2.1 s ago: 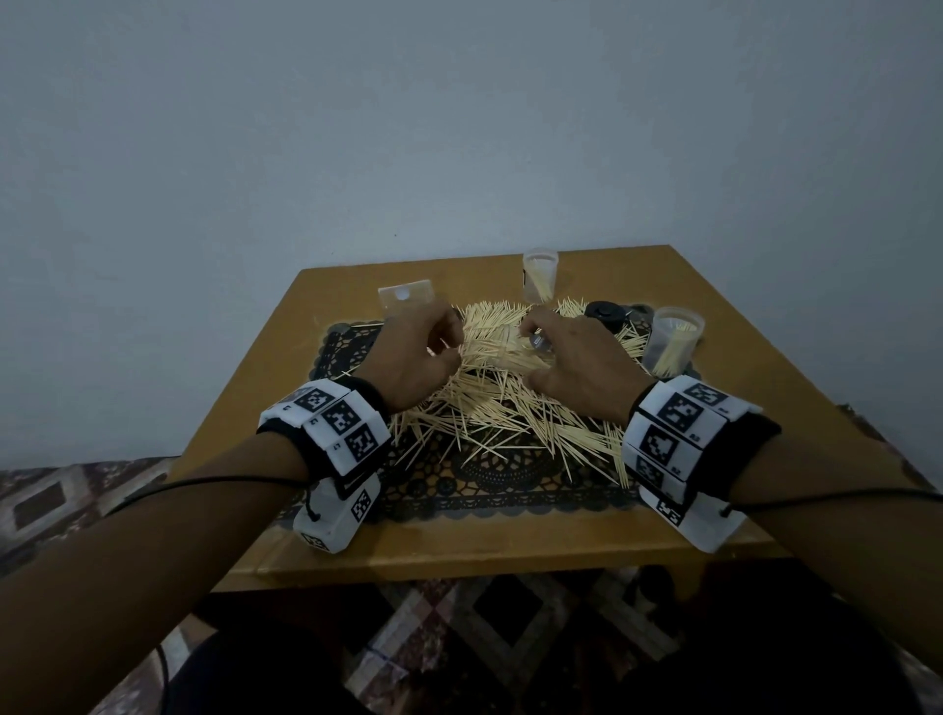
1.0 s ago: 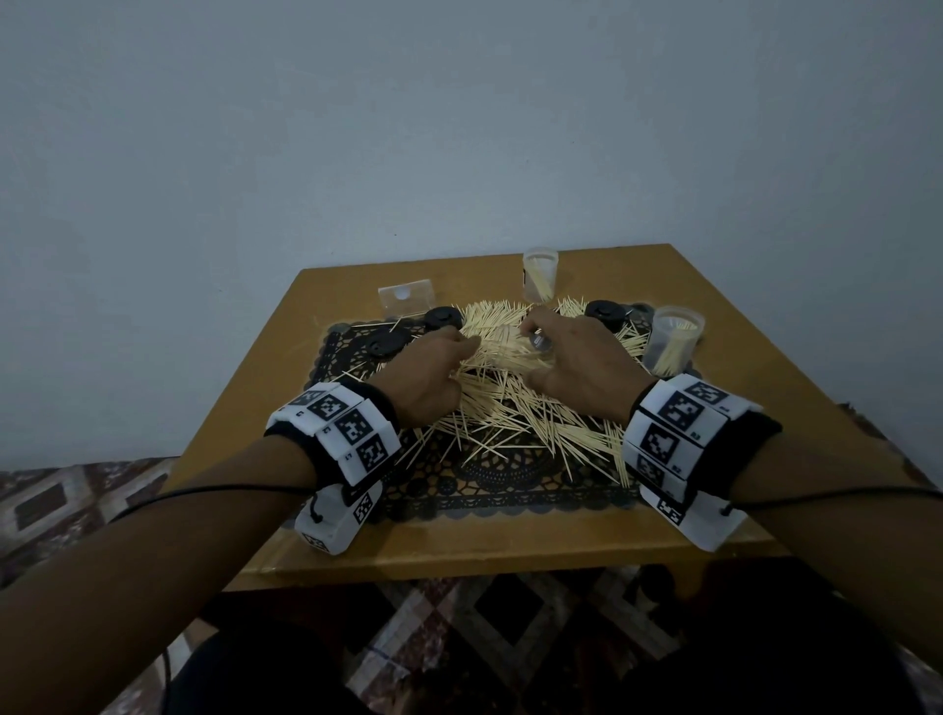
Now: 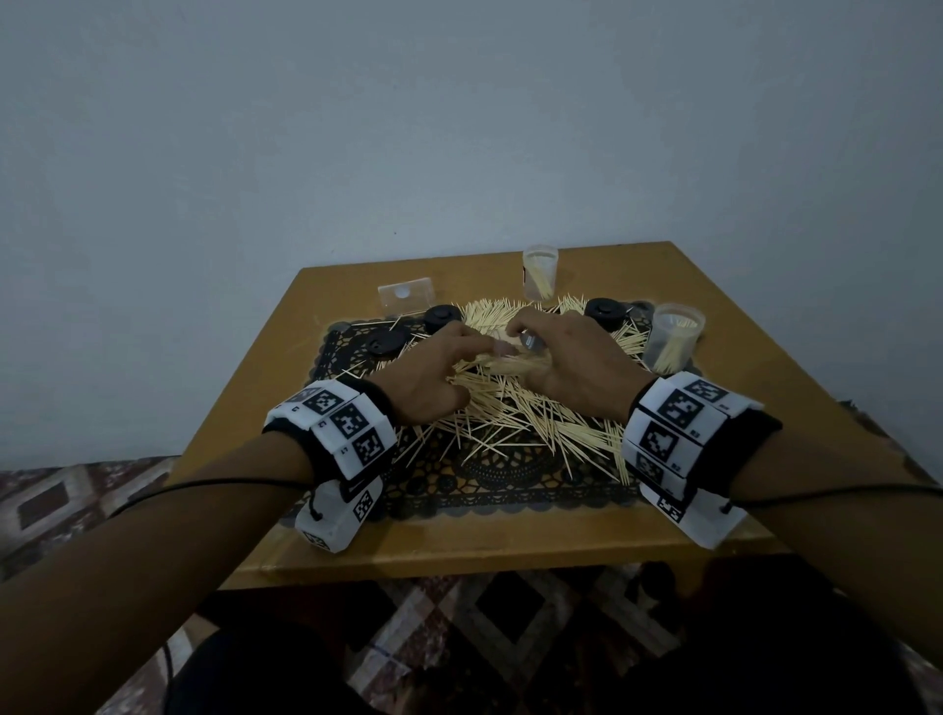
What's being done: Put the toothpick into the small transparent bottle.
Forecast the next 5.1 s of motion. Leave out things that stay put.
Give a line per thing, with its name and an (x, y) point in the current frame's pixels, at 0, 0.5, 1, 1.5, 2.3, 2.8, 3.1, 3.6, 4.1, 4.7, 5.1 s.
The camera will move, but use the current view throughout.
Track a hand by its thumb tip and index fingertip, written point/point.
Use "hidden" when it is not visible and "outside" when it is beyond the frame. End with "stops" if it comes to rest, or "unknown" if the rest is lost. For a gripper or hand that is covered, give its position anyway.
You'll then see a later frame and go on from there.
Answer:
small transparent bottle: (519, 352) (518, 350) (519, 352) (539, 337) (536, 337) (536, 340) (535, 340) (535, 341) (521, 358) stops
small bunch of toothpicks: hidden hidden hidden hidden hidden hidden hidden (462, 359) (475, 361) (491, 360) (485, 356)
left hand: (466, 394)/(506, 349) (464, 385)/(505, 335) (459, 389)/(511, 354) (458, 392)/(482, 348) (472, 405)/(492, 371) (477, 391)/(481, 377) (476, 383)/(480, 374) (463, 359)/(453, 357) (464, 363)/(457, 355) (482, 368)/(482, 333) (479, 375)/(497, 327)
right hand: (519, 379)/(510, 339) (517, 381)/(508, 338) (516, 384)/(509, 338) (537, 367)/(537, 331) (537, 365)/(536, 330) (536, 367)/(535, 334) (537, 367)/(536, 333) (542, 366)/(536, 333) (530, 385)/(524, 349) (523, 391)/(518, 351) (523, 392)/(519, 350)

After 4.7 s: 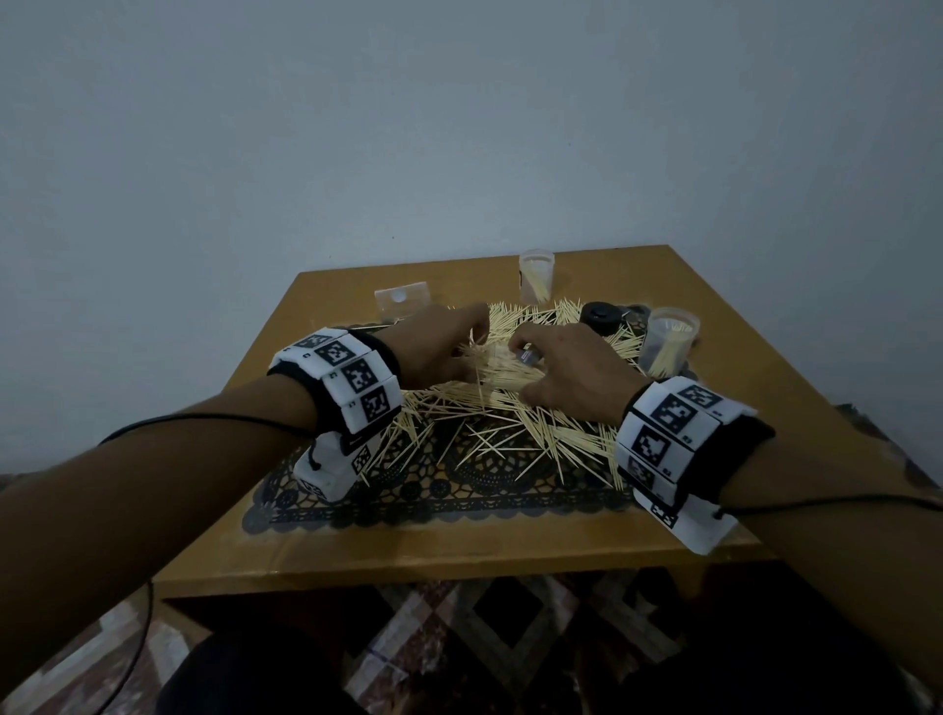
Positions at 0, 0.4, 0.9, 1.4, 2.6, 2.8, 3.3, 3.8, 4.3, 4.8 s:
small bunch of toothpicks: (486, 364) (480, 360) (477, 340) hidden hidden hidden hidden hidden hidden hidden
small bunch of toothpicks: hidden hidden hidden hidden hidden hidden (421, 357) (437, 326) (472, 351) hidden
left hand: (477, 372)/(477, 337) (473, 379)/(491, 331) (476, 363)/(482, 326) (479, 348)/(478, 330) (416, 396)/(401, 363) (416, 390)/(409, 368) (419, 364)/(420, 348) (431, 331)/(435, 324) (466, 368)/(478, 346) (460, 350)/(475, 325)

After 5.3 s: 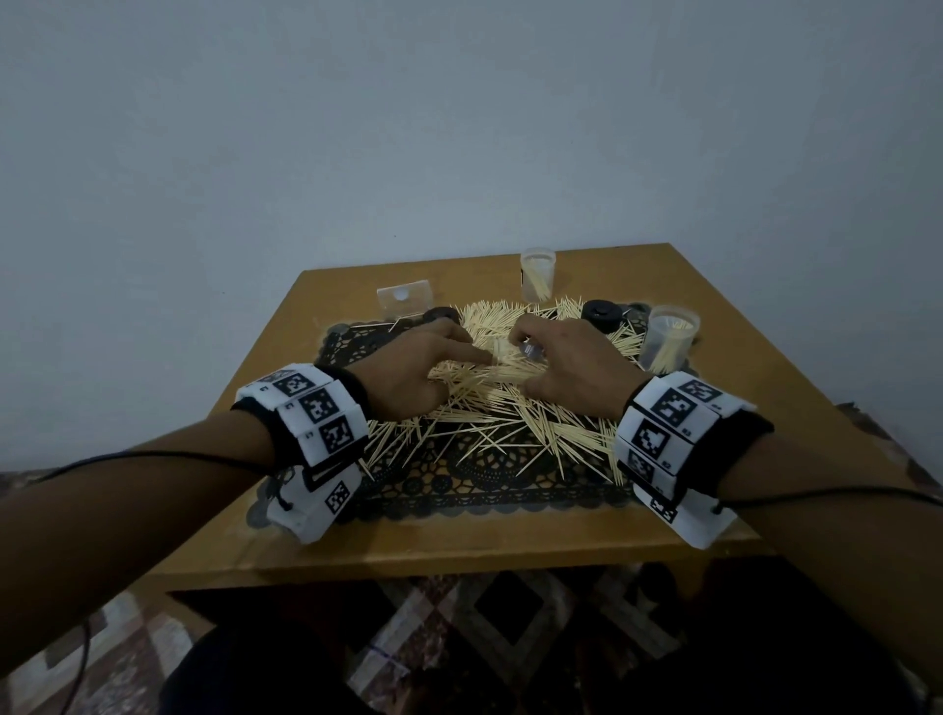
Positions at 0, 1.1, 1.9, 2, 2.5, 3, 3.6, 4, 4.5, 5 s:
left hand: (441, 385)/(494, 356) (465, 391)/(452, 374) (477, 365)/(479, 343) (482, 367)/(485, 339) (463, 341)/(476, 318) (472, 407)/(493, 383) (457, 368)/(481, 349) (454, 383)/(499, 342) (469, 387)/(514, 343) (471, 378)/(486, 367)

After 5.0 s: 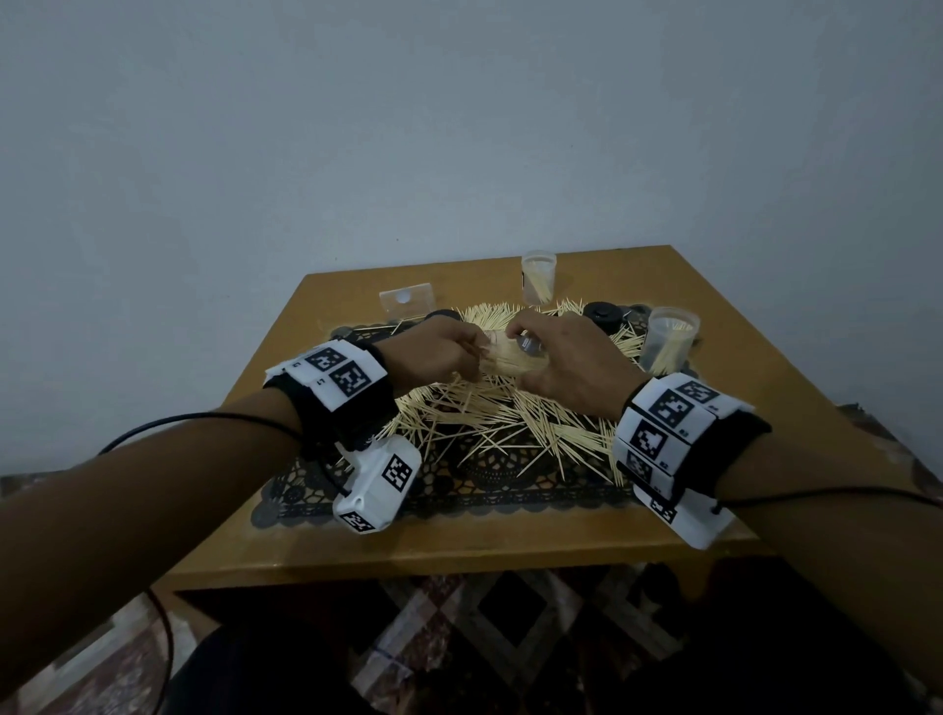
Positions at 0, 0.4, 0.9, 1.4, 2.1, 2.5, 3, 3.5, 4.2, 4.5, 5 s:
small transparent bottle: (514, 352) (515, 352) (519, 342) (537, 326) (567, 313) (596, 287) (569, 296) (567, 301) (532, 309) (510, 333) (514, 335)
pile of loose toothpicks: (491, 391) (491, 391) (491, 391) (491, 391) (497, 360) (512, 361) (512, 355) (513, 361) (497, 373) (486, 377) (484, 375)
left hand: (472, 380)/(487, 368) (456, 365)/(481, 350) (475, 390)/(486, 348) (477, 405)/(501, 380) (536, 445)/(571, 426) (575, 469)/(657, 456) (529, 432)/(527, 432) (463, 419)/(486, 437) (474, 438)/(471, 437) (476, 421)/(475, 414) (484, 428)/(464, 379)
right hand: (514, 385)/(510, 341) (515, 383)/(513, 339) (511, 375)/(515, 332) (533, 354)/(541, 319) (562, 349)/(568, 306) (590, 325)/(597, 277) (563, 336)/(571, 288) (559, 339)/(565, 292) (526, 350)/(530, 297) (508, 367)/(508, 322) (509, 365)/(510, 324)

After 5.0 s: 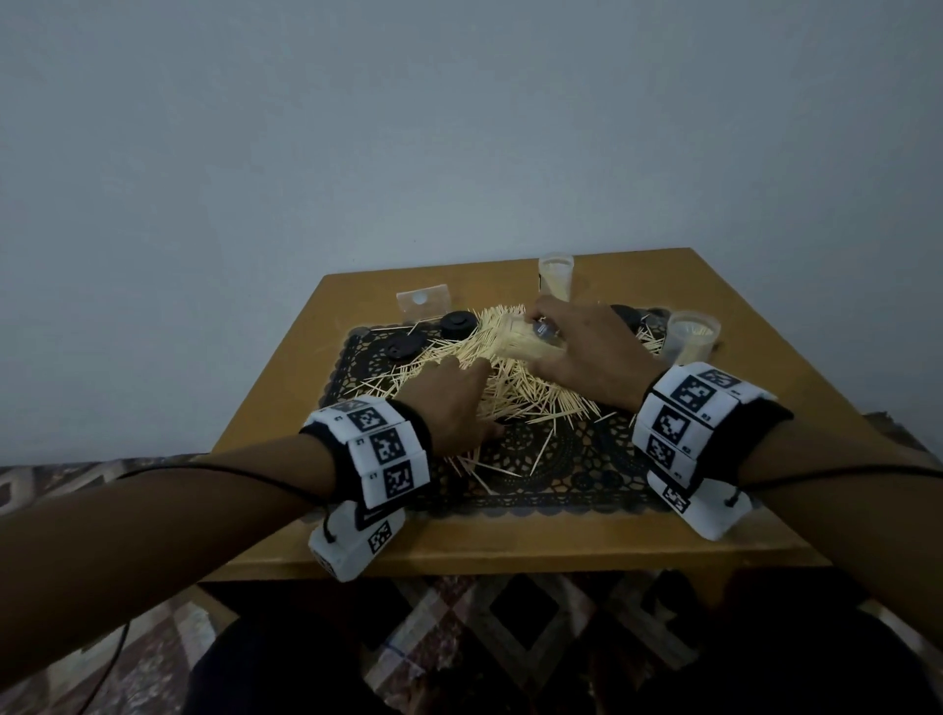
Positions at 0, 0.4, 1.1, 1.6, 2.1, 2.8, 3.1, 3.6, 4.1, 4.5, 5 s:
small transparent bottle: (530, 338) (521, 349) (532, 351) (536, 347) (536, 359) (528, 364) (534, 361) stops
small bunch of toothpicks: hidden hidden hidden (475, 383) (478, 356) (490, 361) (503, 359) (501, 346) (491, 334) hidden hidden
left hand: (499, 430)/(479, 381) (474, 412)/(458, 365) (470, 404)/(469, 387) (473, 392)/(459, 384) (461, 363)/(454, 357) (491, 376)/(489, 347) (498, 370)/(500, 355) (488, 346)/(499, 336) (474, 345)/(503, 328) (444, 332)/(474, 317) (410, 401)/(352, 412)
right hand: (525, 367)/(527, 327) (520, 379)/(521, 339) (531, 384)/(530, 343) (535, 378)/(537, 336) (535, 389)/(531, 346) (536, 396)/(527, 354) (538, 392)/(530, 351) (534, 391)/(532, 349) stops

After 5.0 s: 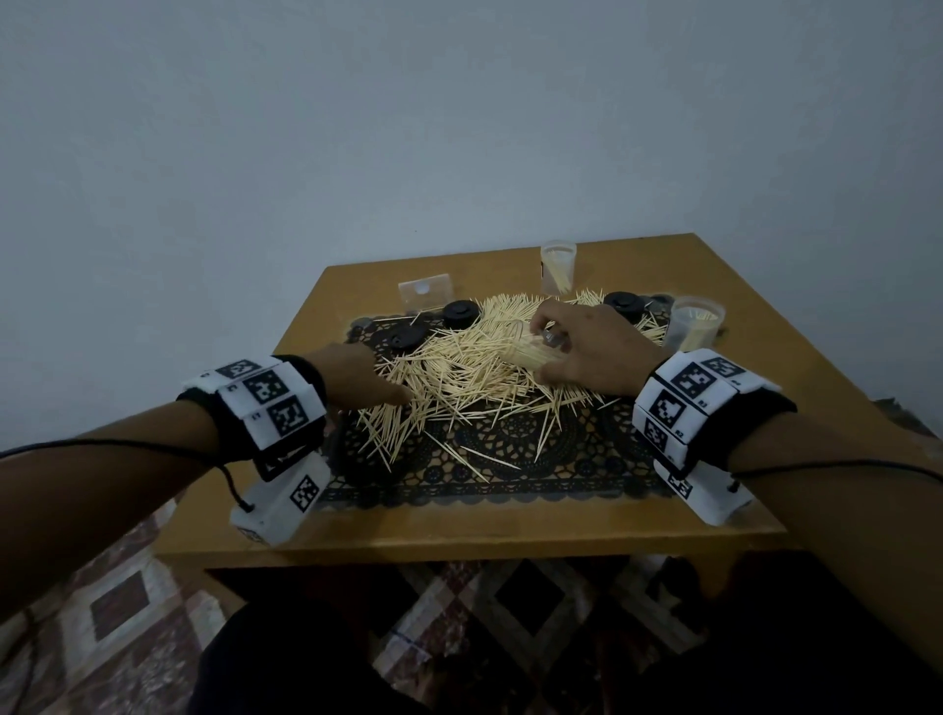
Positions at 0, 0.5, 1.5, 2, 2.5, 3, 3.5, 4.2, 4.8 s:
pile of loose toothpicks: (474, 366) (474, 366) (474, 364) (481, 364) (486, 363) (494, 369) stops
small bunch of toothpicks: hidden hidden hidden hidden hidden hidden (436, 351) (483, 340) (501, 340)
left hand: (413, 390)/(355, 401) (423, 411)/(389, 398) (372, 428)/(372, 418) (441, 378)/(398, 371) (453, 407)/(418, 391) (425, 392)/(405, 380) (422, 364)/(422, 360) (472, 345)/(475, 333) (493, 345)/(504, 311)

